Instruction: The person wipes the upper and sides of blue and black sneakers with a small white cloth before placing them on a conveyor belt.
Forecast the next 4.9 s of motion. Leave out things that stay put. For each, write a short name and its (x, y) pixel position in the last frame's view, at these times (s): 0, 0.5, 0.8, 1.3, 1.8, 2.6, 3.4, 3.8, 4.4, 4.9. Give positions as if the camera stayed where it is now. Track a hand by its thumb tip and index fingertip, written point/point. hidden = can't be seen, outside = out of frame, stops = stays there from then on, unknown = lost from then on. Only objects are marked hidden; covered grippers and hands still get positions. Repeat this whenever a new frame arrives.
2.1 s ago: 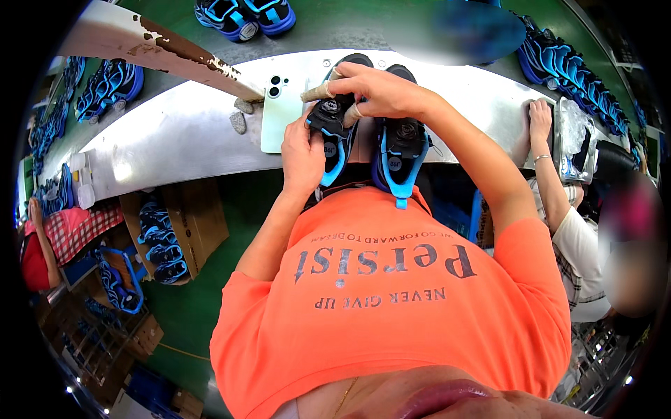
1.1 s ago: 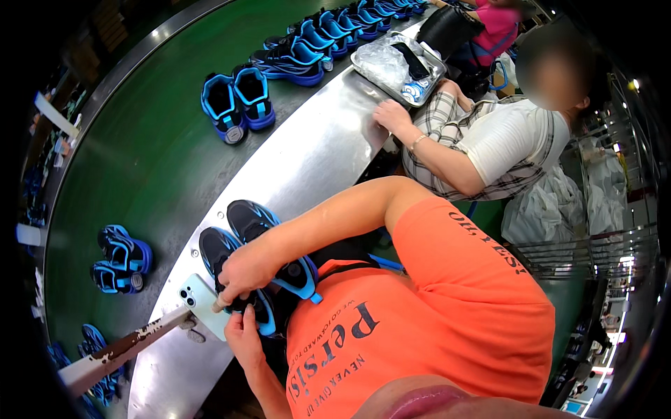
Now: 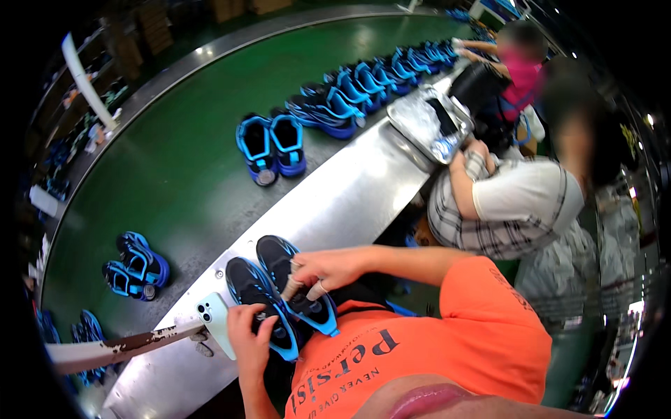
left hand: (269, 319)/(260, 309) (281, 318)/(285, 313) (310, 311)/(316, 305) (318, 289)/(323, 288) (319, 292)/(327, 290) (320, 293)/(325, 288) (321, 295)/(327, 288) (322, 295)/(327, 290) (325, 296)/(334, 291) (275, 314)/(260, 301)
right hand: (308, 298)/(292, 297) (302, 297)/(288, 293) (301, 296)/(286, 288) (306, 280)/(294, 272) (312, 287)/(294, 280) (310, 287)/(293, 278) (310, 292)/(293, 284) (315, 293)/(291, 285) (315, 294)/(295, 285) (257, 268)/(244, 253)

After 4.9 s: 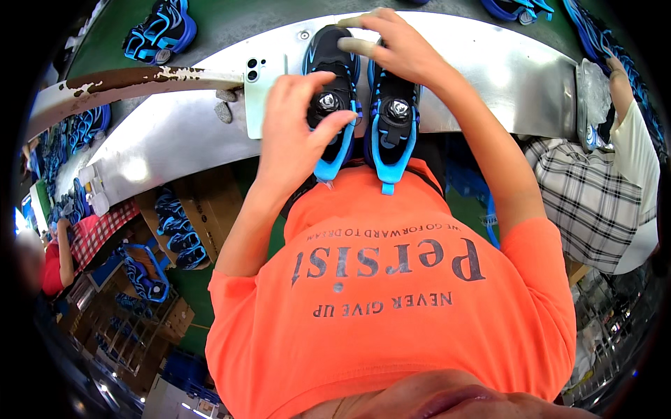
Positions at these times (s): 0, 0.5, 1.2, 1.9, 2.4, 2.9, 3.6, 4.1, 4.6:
black and blue sneaker: (331, 100) (332, 109) (334, 108) (332, 109) (330, 103) (330, 86) outside (188, 10) (188, 10)
black and blue sneaker: (394, 115) (394, 115) (394, 115) (394, 115) (394, 115) (392, 90) outside outside outside
black and blue sneaker: outside outside outside outside outside outside outside (328, 4) (377, 96)
black and blue sneaker: outside outside outside outside outside outside outside (407, 1) (461, 74)
left hand: (341, 106)/(333, 79) (337, 121)/(344, 84) (334, 115)/(336, 76) (323, 122)/(346, 102) (331, 114)/(337, 93) (387, 152)/(379, 137) outside (321, 40)/(316, 34) (334, 136)/(326, 81)
right hand: (350, 44)/(344, 22) (303, 59)/(293, 39) (305, 51)/(293, 38) (304, 50)/(293, 40) (306, 46)/(295, 35) (387, 115)/(374, 93) (405, 35)/(390, 16) (376, 51)/(380, 35) (406, 107)/(399, 61)

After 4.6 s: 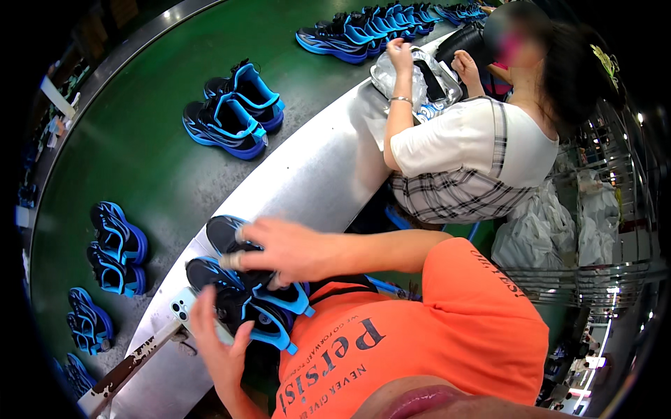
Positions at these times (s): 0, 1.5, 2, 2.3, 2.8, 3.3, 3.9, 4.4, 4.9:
black and blue sneaker: (239, 304) (246, 302) (248, 300) (250, 300) (251, 299) (254, 297) (245, 298) stops
black and blue sneaker: (257, 262) (289, 279) (293, 273) (296, 272) (296, 274) (299, 272) (280, 285) (279, 280) (280, 279)
left hand: (249, 327)/(218, 301) (267, 321)/(254, 298) (255, 303)/(249, 294) (262, 305)/(247, 289) (262, 307)/(248, 287) (261, 305)/(250, 288) (313, 298)/(319, 287) (317, 296)/(325, 286) (318, 294)/(325, 284)
right hand: (269, 282)/(237, 266) (305, 315)/(288, 308) (288, 295)/(273, 293) (294, 294)/(280, 283) (297, 293)/(276, 283) (301, 296)/(287, 285) (307, 286)/(289, 282) (307, 281)/(283, 273) (306, 275)/(281, 267)

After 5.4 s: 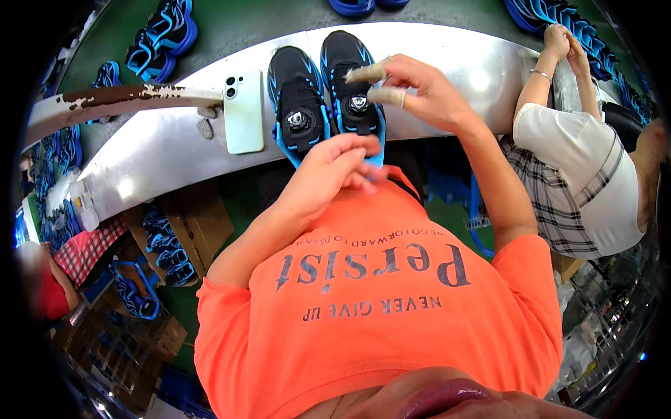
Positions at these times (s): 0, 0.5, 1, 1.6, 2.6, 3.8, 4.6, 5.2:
black and blue sneaker: (298, 105) (298, 105) (298, 105) (281, 104) (278, 97) (285, 76) (202, 13) (202, 13)
black and blue sneaker: (352, 92) (355, 99) (337, 91) (324, 90) (322, 85) (327, 69) outside outside
black and blue sneaker: (352, 6) (352, 6) (352, 6) (352, 6) (352, 6) outside outside (370, 78)
black and blue sneaker: hidden hidden hidden hidden hidden outside (357, 20) (366, 78)
left hand: (360, 144)/(373, 142) (373, 107)/(340, 106) (344, 138)/(344, 132) (294, 106)/(284, 88) (289, 114)/(290, 85) (324, 139)/(328, 122) (243, 33)/(238, 20) (290, 124)/(309, 105)
right hand: (376, 100)/(359, 76) (351, 127)/(346, 72) (350, 120)/(333, 91) (331, 94)/(320, 72) (311, 68)/(305, 59) (272, 24)/(279, 1) (320, 62)/(331, 50) (338, 122)/(328, 110)

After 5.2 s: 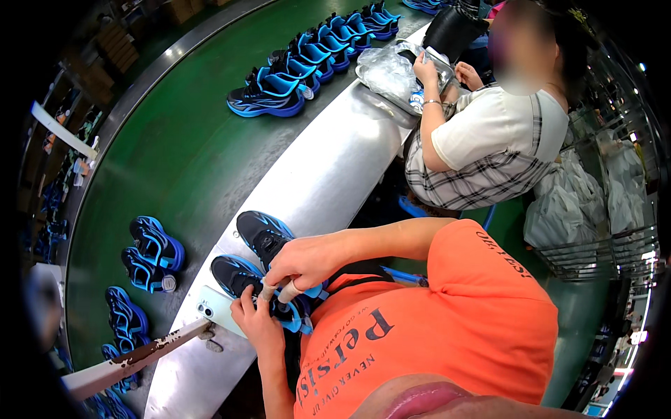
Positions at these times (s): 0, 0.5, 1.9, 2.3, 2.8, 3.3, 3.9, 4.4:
black and blue sneaker: (257, 291) (249, 297) (251, 291) (251, 289) (261, 279) (266, 274) stops
black and blue sneaker: (277, 249) (276, 255) (289, 259) (292, 256) (300, 251) (302, 250) stops
left hand: (264, 315)/(263, 292) (269, 312)/(261, 289) (286, 312)/(274, 286) (279, 290)/(270, 286) (287, 293)/(283, 287) (287, 297)/(277, 283) stops
right hand: (287, 298)/(273, 294) (290, 266)/(252, 248) (322, 280)/(298, 281) (318, 270)/(300, 275) (321, 272)/(303, 265) (322, 280)/(306, 272) (324, 277)/(304, 270) (329, 275)/(310, 269)

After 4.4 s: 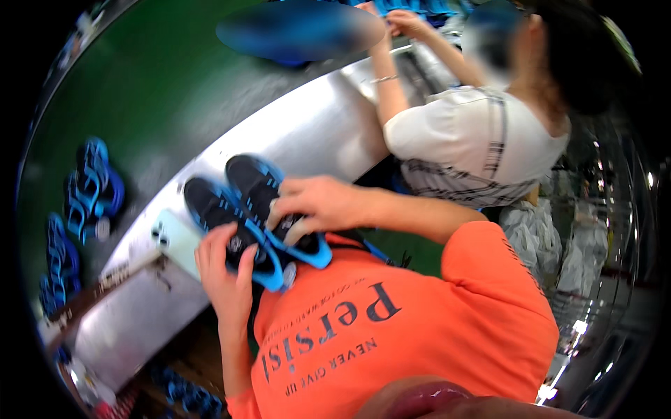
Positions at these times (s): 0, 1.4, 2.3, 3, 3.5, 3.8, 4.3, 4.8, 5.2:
black and blue sneaker: (232, 230) (225, 239) (222, 241) (226, 237) (224, 238) (224, 240) (212, 228) (119, 195) (90, 206)
black and blue sneaker: (276, 209) (268, 214) (259, 223) (259, 223) (259, 223) (259, 223) (247, 214) (149, 175) (119, 187)
left hand: (241, 252)/(235, 235) (238, 243)/(231, 228) (239, 246)/(224, 225) (233, 248)/(215, 225) (237, 247)/(217, 235) (227, 255)/(222, 239) (281, 249)/(273, 244) (140, 174)/(140, 178) (246, 229)/(246, 205)
right hand: (293, 244)/(276, 232) (294, 234)/(272, 218) (262, 209)/(247, 202) (195, 204)/(179, 188) (194, 203)/(182, 187) (191, 202)/(180, 187) (269, 227)/(250, 223) (254, 182)/(239, 167) (260, 245)/(243, 240)

